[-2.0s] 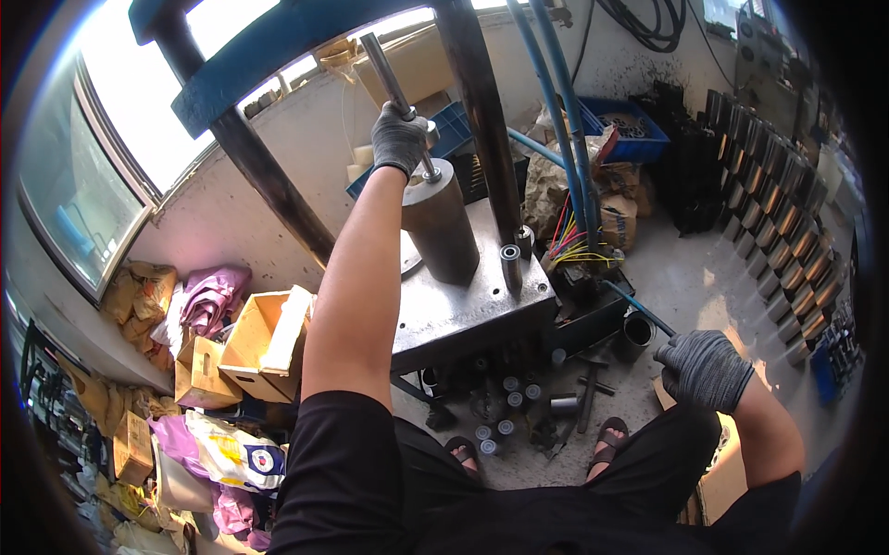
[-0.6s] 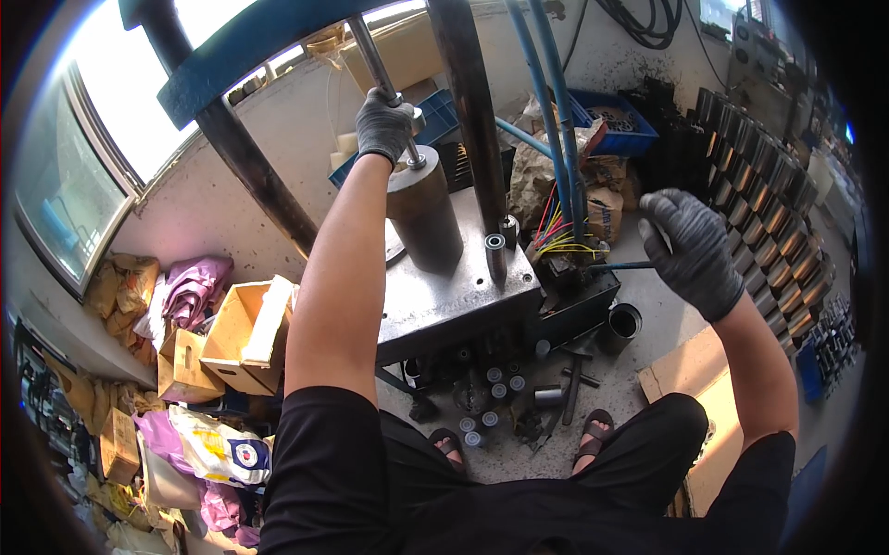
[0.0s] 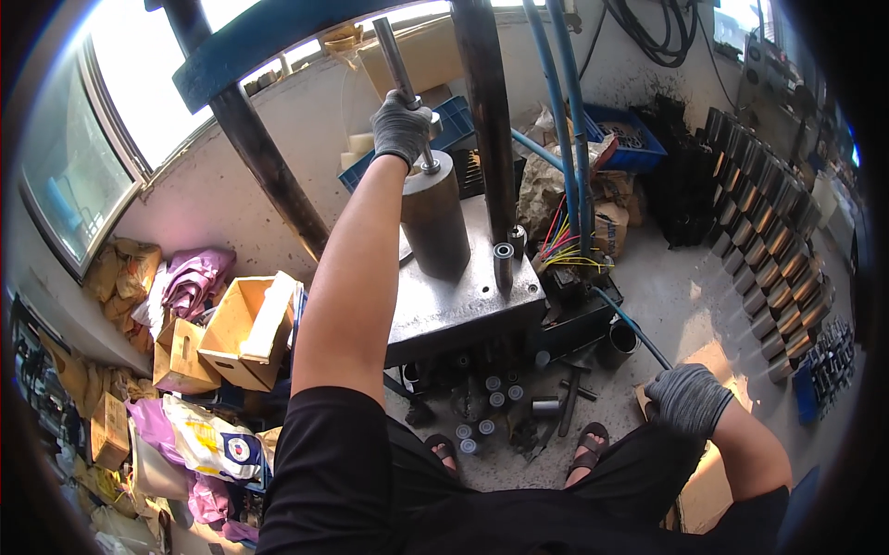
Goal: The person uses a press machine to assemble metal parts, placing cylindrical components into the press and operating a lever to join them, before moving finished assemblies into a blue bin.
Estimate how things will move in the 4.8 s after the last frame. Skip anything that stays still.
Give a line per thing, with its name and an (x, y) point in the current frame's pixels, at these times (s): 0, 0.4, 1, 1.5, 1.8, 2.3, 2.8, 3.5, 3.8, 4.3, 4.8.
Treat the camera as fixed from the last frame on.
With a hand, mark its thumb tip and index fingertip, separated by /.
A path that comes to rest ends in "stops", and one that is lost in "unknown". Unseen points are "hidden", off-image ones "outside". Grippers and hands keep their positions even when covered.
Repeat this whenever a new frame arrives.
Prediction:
blue press lever with ball knob: (636, 330) (638, 324) (639, 325) (638, 322) (640, 322) (641, 252) (640, 240) (651, 311) stops
steel sleeve tube: (393, 58) (391, 54) (393, 55) (396, 59) (397, 61) (397, 63) (361, 180) (410, 283) stops
steel shaft with fitted rotor disc: (424, 130) (424, 131) (424, 130) (426, 130) (426, 129) (425, 130) (460, 231) (490, 322) (514, 378) (548, 372) (542, 386)
left hand: (424, 107)/(413, 104) (425, 109)/(414, 104) (427, 109)/(416, 103) (429, 109)/(417, 103) (428, 108)/(416, 103) (425, 108)/(416, 103) (450, 212)/(437, 200) (472, 302)/(485, 301) (502, 354)/(521, 356) (497, 329)/(507, 329) (552, 344)/(567, 359)
right hand: (653, 405)/(661, 395) (654, 386)/(660, 378) (657, 392)/(665, 387) (658, 388)/(663, 381) (659, 386)/(660, 374) (643, 181)/(644, 169) (642, 157)/(643, 151) (582, 385)/(573, 368) (526, 415)/(525, 390) (543, 375)/(551, 362) (541, 383)/(553, 365)

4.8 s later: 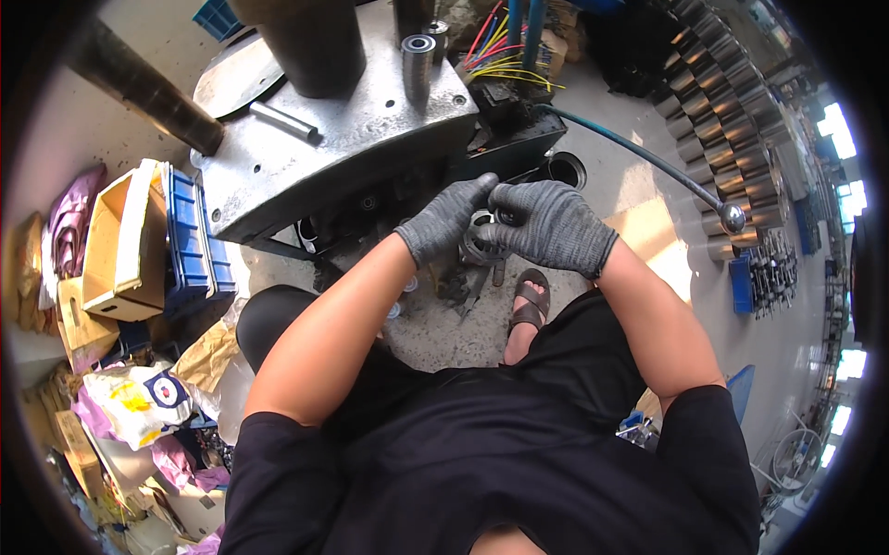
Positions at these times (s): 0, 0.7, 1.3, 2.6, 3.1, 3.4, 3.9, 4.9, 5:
steel shaft with fitted rotor disc: (483, 236) (551, 188) (614, 214) (667, 445) hidden hidden hidden hidden hidden
left hand: (493, 178)/(512, 198) (475, 227)/(481, 231) (433, 237)/(463, 212) (453, 252)/(464, 242) (241, 235)/(244, 214) (279, 356)/(279, 350) (325, 397)/(318, 399) (322, 366)/(313, 364) (322, 365)/(314, 362)
right hand: (484, 234)/(498, 207) (549, 183)/(561, 170) (625, 217)/(627, 206) (666, 449)/(662, 443) (702, 351)/(707, 343) (609, 263)/(600, 250) (549, 228)/(539, 219) (562, 225)/(555, 211) (558, 226)/(549, 210)

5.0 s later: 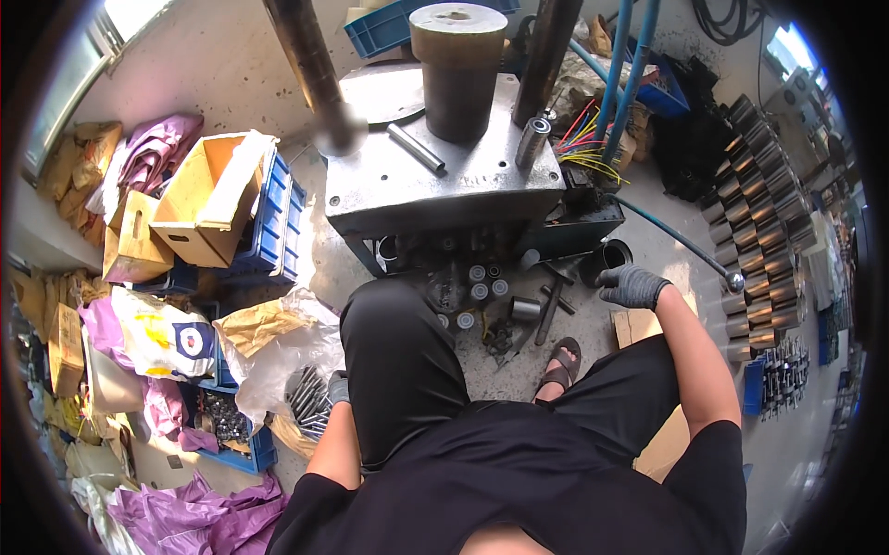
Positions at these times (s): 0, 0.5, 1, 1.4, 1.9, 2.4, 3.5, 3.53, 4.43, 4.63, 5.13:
stepped steel shaft: hidden (293, 277) (500, 194) (477, 170) (464, 178) (513, 197) (681, 330) (682, 340) hidden hidden hidden
small ring bearing: (539, 126) (539, 126) (539, 126) (539, 126) (537, 127) (554, 146) hidden hidden hidden hidden hidden
left hand: (352, 377)/(344, 373) (294, 286)/(284, 275) (478, 157)/(469, 124) (494, 193)/(501, 190) (459, 178)/(477, 186) (500, 213)/(509, 210) (518, 287)/(526, 269) (515, 292)/(523, 273) (465, 304)/(468, 290) stops
right hand: (605, 295)/(599, 282) (547, 255)/(533, 230) (520, 248)/(525, 230) (498, 225)/(505, 211) (541, 149)/(537, 124) (562, 151)/(556, 135) (683, 308)/(676, 313) (691, 323)/(684, 328) (655, 384)/(651, 384) (646, 370)/(643, 375) (647, 370)/(646, 373)

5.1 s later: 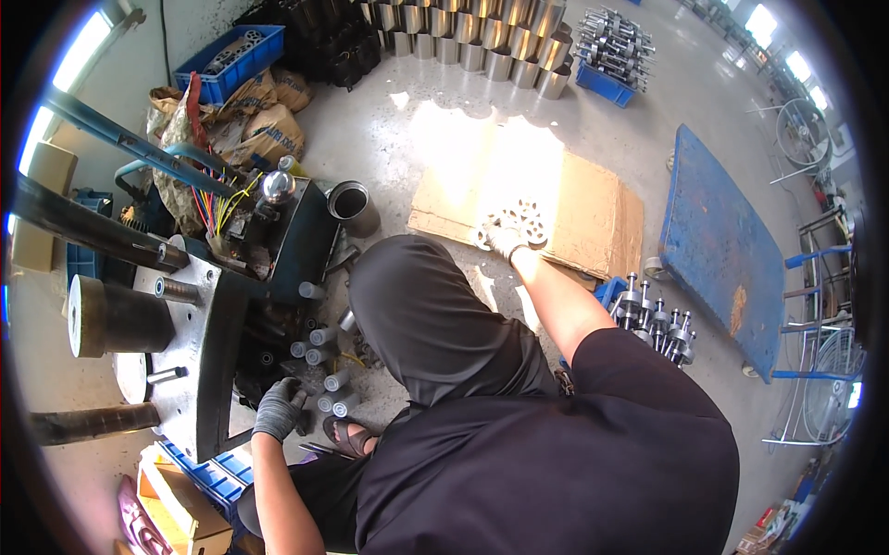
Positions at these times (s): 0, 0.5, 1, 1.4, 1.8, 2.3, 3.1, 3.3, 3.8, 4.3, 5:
steel sleeve tube: (167, 375) (167, 375) (167, 375) (167, 375) (167, 375) (167, 375) (166, 377) (169, 377) (143, 376) (42, 367) (35, 273)
stepped steel shaft: hidden hidden hidden (560, 225) (565, 218) (448, 163) (223, 355) (219, 360) (207, 376) (76, 364) (65, 301)
small ring bearing: hidden hidden hidden hidden hidden (447, 163) (211, 358) (204, 364) (195, 376) (66, 362) (59, 297)
perforated metal rotor disc: hidden hidden (543, 247) (541, 258) (566, 249) (475, 187) (260, 343) (249, 348) (247, 371) (96, 355) (83, 298)
left hand: (303, 392)/(297, 382) (306, 398)/(299, 388) (308, 394)/(302, 384) (307, 403)/(301, 393) (310, 400)/(303, 391) (321, 361)/(313, 342) (232, 338)/(244, 335) (219, 345)/(232, 344) (220, 362)/(227, 361) (85, 346)/(78, 342) (70, 286)/(69, 287)
right hand: (478, 224)/(486, 222) (517, 231)/(517, 234) (537, 252)/(553, 242) (547, 239)/(558, 237) (552, 237)/(554, 244) (460, 192)/(453, 181) (296, 277)/(274, 278) (294, 288)/(276, 292) (316, 305)/(313, 294) (308, 313)/(309, 311) (309, 346)/(302, 335)

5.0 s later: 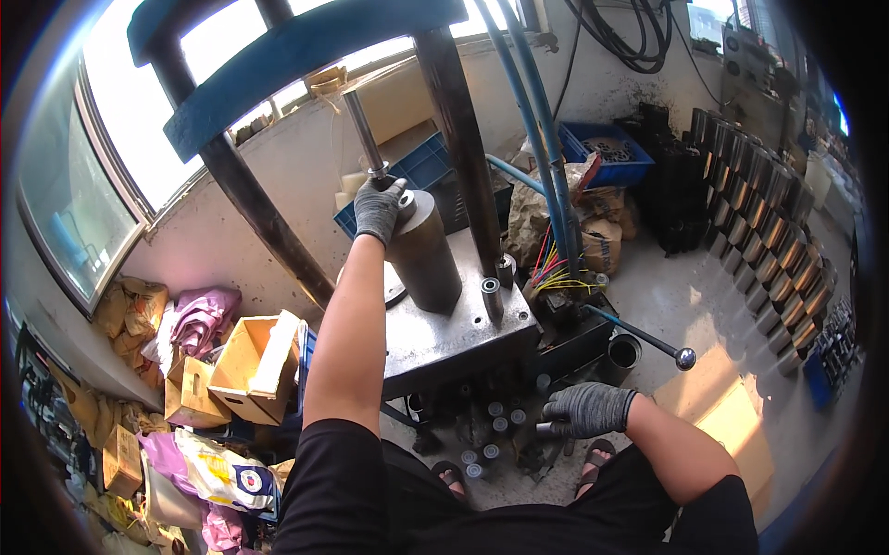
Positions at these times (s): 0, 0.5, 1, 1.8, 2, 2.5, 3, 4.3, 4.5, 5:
blue press lever with ball knob: (636, 332) (626, 329) (620, 360) (615, 356) (616, 356) (614, 350) (612, 349) (619, 342) (619, 351) (616, 343)
left hand: (400, 184)/(397, 182) (398, 173)/(397, 174) (398, 168)/(383, 160) (400, 177)/(382, 162) (401, 178)/(382, 162) (400, 176)/(385, 161) (401, 175)/(389, 164) (379, 167)/(387, 164) (382, 169)/(389, 165) (383, 174)/(392, 170)
right hand: (555, 430)/(552, 417) (641, 377)/(640, 357) (631, 435)/(645, 428) (633, 424)/(645, 420) (636, 423)/(647, 419) (642, 412)/(638, 398) (644, 402)/(645, 393) (642, 402)/(634, 377) (640, 416)/(647, 406) (644, 400)/(647, 390)

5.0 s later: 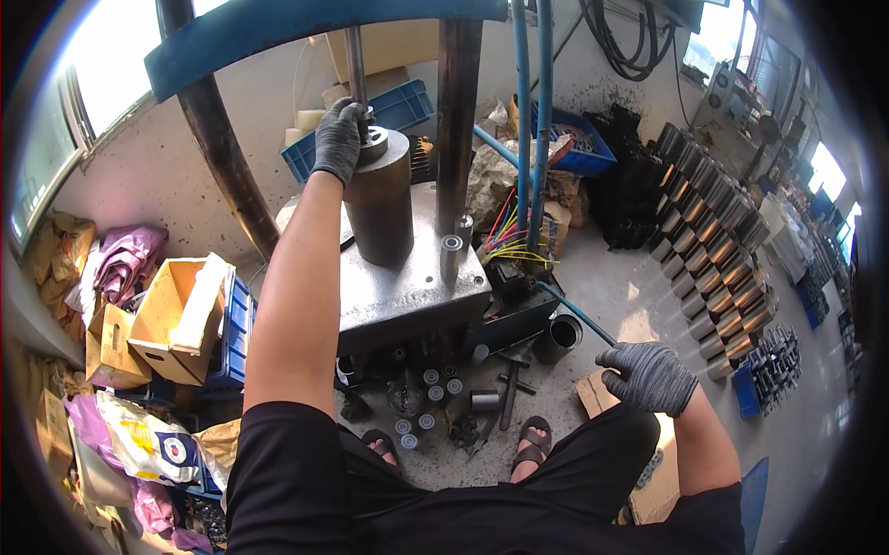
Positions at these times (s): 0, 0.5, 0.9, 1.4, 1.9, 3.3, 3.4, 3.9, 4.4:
blue press lever with ball knob: (583, 319) (584, 322) (585, 323) (583, 320) (594, 247) (595, 240) (598, 253) (618, 289) (618, 289)
steel sleeve tube: (356, 65) (357, 68) (356, 70) (356, 72) (355, 71) (363, 110) hidden hidden hidden
left hand: (356, 106)/(366, 104) (358, 108)/(368, 105) (357, 111)/(368, 110) (357, 113)/(368, 113) (355, 110)/(367, 109) (416, 258)/(424, 249) (418, 262)/(431, 254) (422, 280)/(420, 273) (404, 289)/(400, 286)
right hand: (609, 379)/(609, 369) (611, 386)/(607, 375) (612, 385)/(607, 373) (612, 378)/(607, 366) (612, 164)/(613, 154) (628, 175)/(614, 165) (630, 203)/(613, 193) (492, 444)/(475, 434) (506, 452)/(504, 448)

